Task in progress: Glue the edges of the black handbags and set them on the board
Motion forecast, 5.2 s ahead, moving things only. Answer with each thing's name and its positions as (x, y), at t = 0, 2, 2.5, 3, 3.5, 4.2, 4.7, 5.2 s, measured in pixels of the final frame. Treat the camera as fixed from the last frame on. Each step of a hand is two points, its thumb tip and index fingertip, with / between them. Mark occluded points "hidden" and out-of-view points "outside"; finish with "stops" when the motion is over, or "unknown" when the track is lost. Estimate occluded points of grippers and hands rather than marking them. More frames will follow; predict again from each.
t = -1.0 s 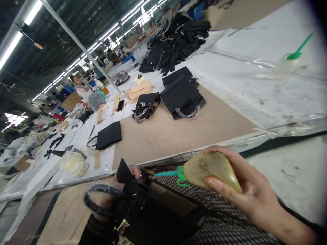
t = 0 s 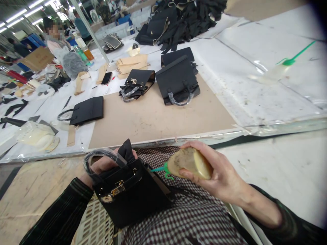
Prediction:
yellowish glue bottle with green nozzle: (188, 164) (193, 177) (202, 165) (194, 168) (197, 164) (185, 165) (188, 164) (190, 169)
black handbag with gold clasp: (131, 192) hidden (124, 192) (124, 194) (140, 189) (144, 200) stops
right hand: (180, 168)/(183, 147) (187, 180)/(188, 169) (202, 165)/(197, 151) (194, 168)/(193, 153) (193, 164)/(197, 154) (180, 166)/(182, 158) (183, 164)/(186, 156) (185, 165)/(187, 163)

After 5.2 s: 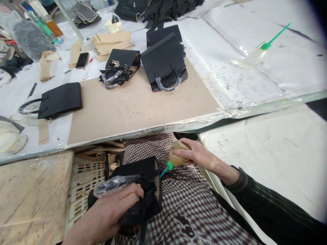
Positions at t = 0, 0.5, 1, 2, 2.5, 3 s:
yellowish glue bottle with green nozzle: (178, 154) (181, 158) (189, 169) (189, 157) (192, 165) (199, 155)
black handbag with gold clasp: (136, 191) (137, 191) (137, 189) (137, 189) (134, 185) (128, 188)
left hand: (122, 211)/(142, 209) (120, 210)/(142, 207) (122, 205)/(141, 205) (124, 201)/(138, 204) (123, 198)/(135, 202) (118, 191)/(125, 197)
right hand: (174, 150)/(176, 149) (177, 154)/(178, 155) (184, 163)/(183, 165) (185, 155)/(185, 153) (190, 162)/(186, 160) (201, 148)/(193, 153)

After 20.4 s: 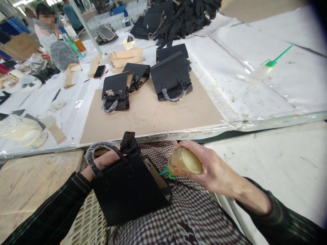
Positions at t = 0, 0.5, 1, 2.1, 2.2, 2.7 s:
yellowish glue bottle with green nozzle: (184, 163) (185, 171) (189, 155) (177, 162) stops
black handbag with wrapped handles: hidden hidden (128, 182) (132, 196) stops
right hand: (177, 169)/(177, 151) (180, 178)/(177, 161) (186, 153)/(187, 152) (172, 162)/(174, 154) stops

